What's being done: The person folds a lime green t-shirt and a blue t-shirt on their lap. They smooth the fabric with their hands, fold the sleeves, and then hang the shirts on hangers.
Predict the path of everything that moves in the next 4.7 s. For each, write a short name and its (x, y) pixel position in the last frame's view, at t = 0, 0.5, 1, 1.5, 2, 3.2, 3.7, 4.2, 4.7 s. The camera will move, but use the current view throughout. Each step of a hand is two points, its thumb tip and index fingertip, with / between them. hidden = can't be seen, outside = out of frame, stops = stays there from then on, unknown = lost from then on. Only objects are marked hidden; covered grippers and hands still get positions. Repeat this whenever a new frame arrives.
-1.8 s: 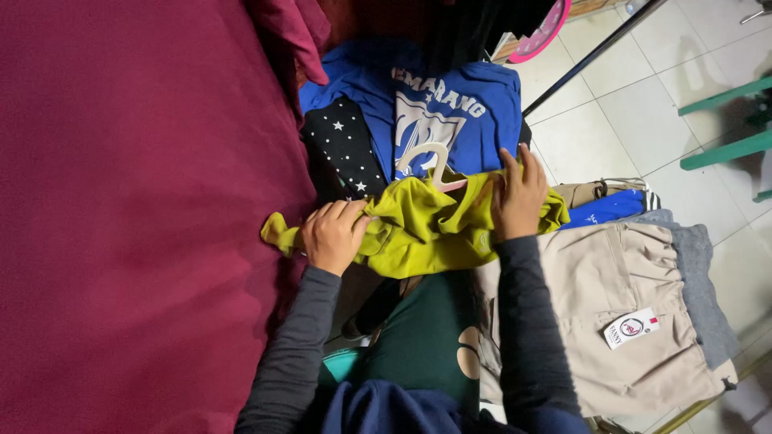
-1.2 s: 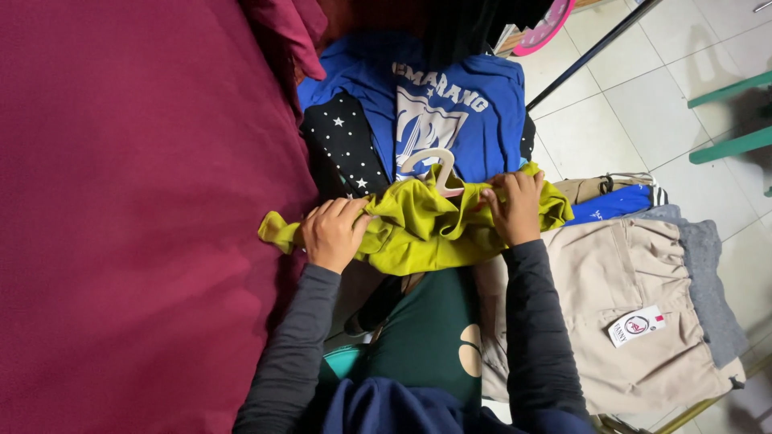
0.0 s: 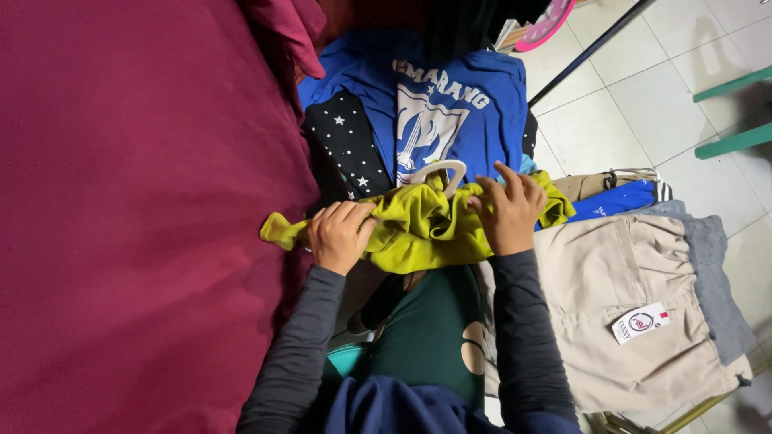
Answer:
lime green t-shirt on a hanger: (427, 228) (425, 234) (429, 238) (433, 238) (434, 241) (433, 226) (432, 220) (426, 212) (426, 212)
left hand: (375, 217)/(373, 207) (334, 205)/(334, 193) (374, 213)/(377, 184) (373, 207)/(369, 201) (379, 209)/(373, 199) (386, 170)/(370, 157) (417, 196)/(407, 158) (429, 230)/(414, 181) (421, 228)/(410, 181)
right hand: (465, 193)/(482, 176) (493, 205)/(514, 196) (497, 205)/(515, 199) (499, 209)/(515, 204) (496, 210)/(514, 204) (518, 171)/(532, 178) (458, 187)/(475, 164) (438, 203)/(454, 173) (456, 142)/(460, 130)

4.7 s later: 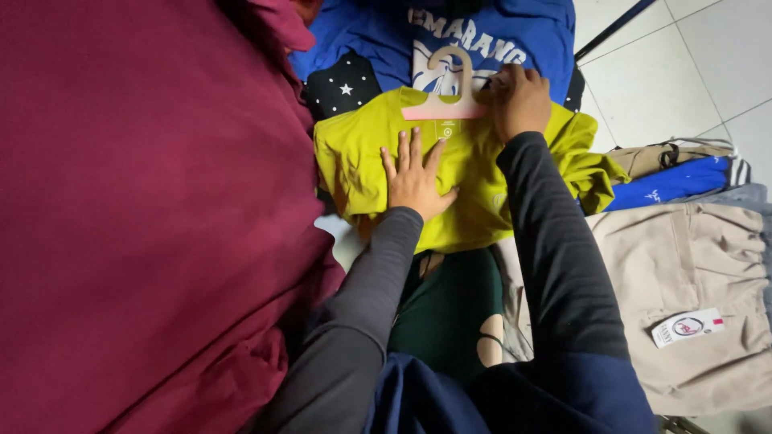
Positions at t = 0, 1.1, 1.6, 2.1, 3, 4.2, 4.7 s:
right hand: (500, 86)/(506, 69) (504, 136)/(508, 130) (516, 133)/(537, 114) (526, 135)/(524, 122) (480, 147)/(512, 114) (524, 136)/(530, 111) (499, 144)/(493, 122)

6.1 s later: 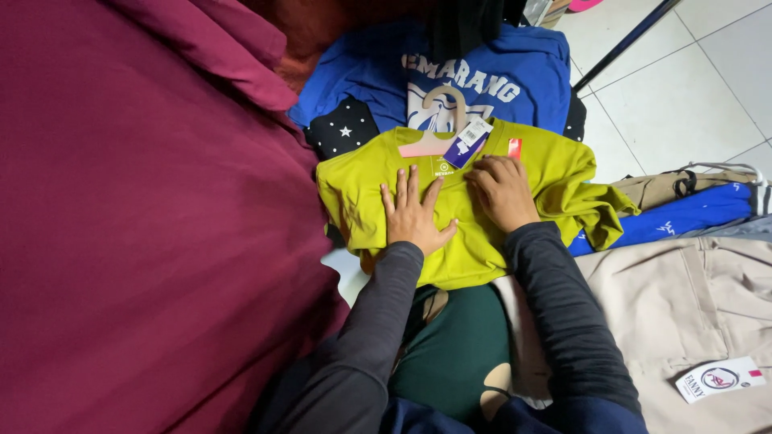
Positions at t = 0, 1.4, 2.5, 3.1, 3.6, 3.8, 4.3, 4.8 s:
right hand: (470, 178)/(471, 172) (463, 183)/(450, 163) (462, 175)/(464, 162) (462, 162)/(459, 151) (462, 171)/(465, 170) (460, 175)/(467, 169) (450, 175)/(472, 172) (451, 167)/(466, 167)

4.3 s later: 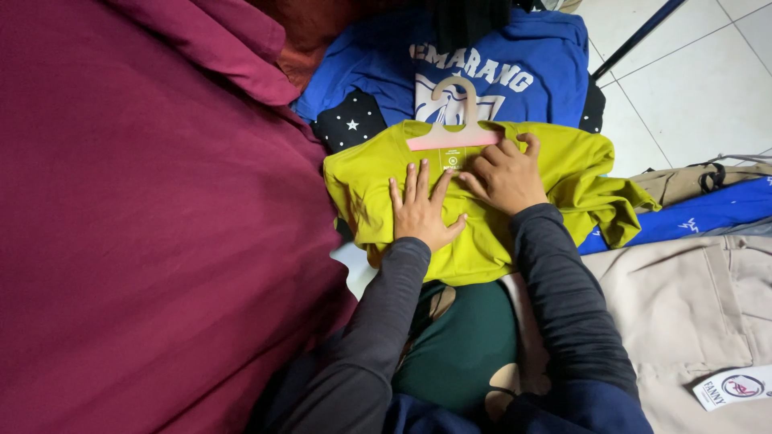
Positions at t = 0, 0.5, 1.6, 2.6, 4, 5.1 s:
left hand: (461, 217)/(451, 168) (461, 216)/(450, 168) (462, 217)/(447, 167) (462, 216)/(447, 166) (445, 220)/(430, 163) (364, 147)/(364, 151)
right hand: (461, 170)/(483, 167) (462, 162)/(477, 162) (499, 150)/(518, 116) (487, 154)/(535, 112) (466, 195)/(491, 167) (450, 213)/(478, 195)

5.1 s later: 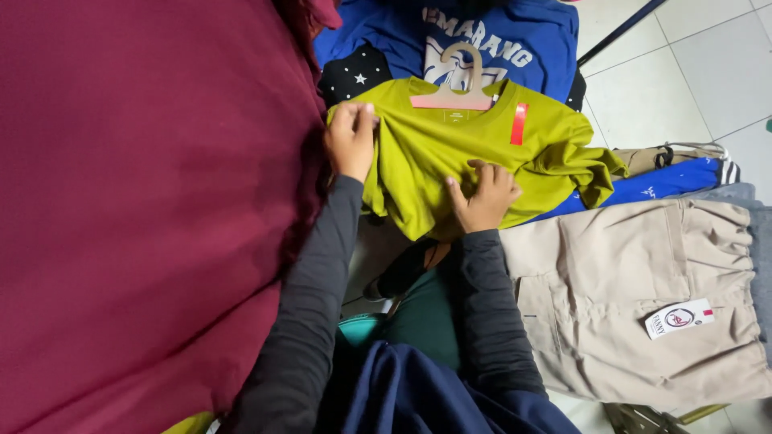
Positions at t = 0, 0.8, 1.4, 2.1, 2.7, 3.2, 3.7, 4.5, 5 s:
left hand: (369, 108)/(369, 112) (364, 176)/(357, 173) (398, 173)/(381, 148) (439, 208)/(438, 158) (434, 194)/(440, 135) (437, 192)/(438, 137) (446, 192)/(439, 136) stops
right hand: (444, 177)/(469, 164) (458, 177)/(459, 163) (462, 178)/(460, 163) (471, 188)/(468, 185) (446, 157)/(473, 123) (441, 158)/(463, 129) (464, 142)/(508, 115) (460, 133)/(504, 103) (455, 152)/(501, 119)

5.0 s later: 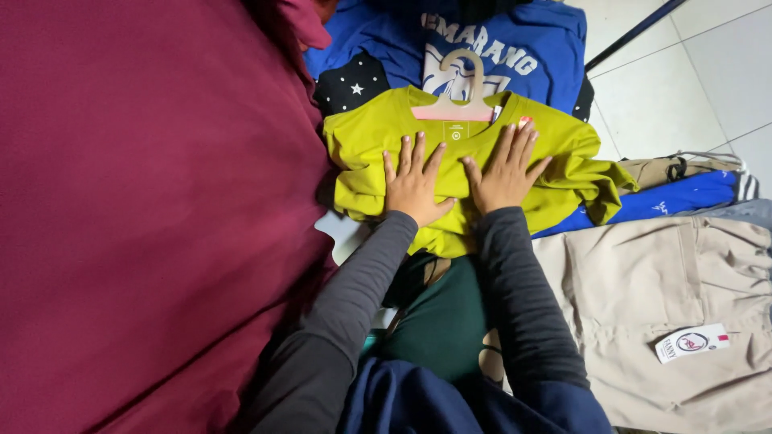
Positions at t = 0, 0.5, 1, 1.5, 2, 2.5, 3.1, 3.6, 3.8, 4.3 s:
lime green t-shirt on a hanger: (454, 174) (454, 174) (454, 174) (454, 174) (454, 174) (454, 174) (454, 174) (476, 183) (492, 197) (552, 271)
left hand: (450, 201)/(443, 143) (449, 201)/(443, 143) (442, 198)/(443, 144) (443, 200)/(443, 146) (456, 187)/(443, 145) (457, 188)/(443, 144) (457, 188)/(444, 144) (456, 170)/(452, 122) (446, 128)/(446, 95) (498, 114)/(462, 92)
right hand: (462, 158)/(510, 125) (455, 166)/(502, 133) (446, 173)/(455, 141) (444, 172)/(455, 140) (464, 158)/(487, 124) (519, 132)/(524, 98) (539, 122)/(537, 95) (570, 118)/(575, 117) (606, 124)/(608, 121) (759, 164)/outside

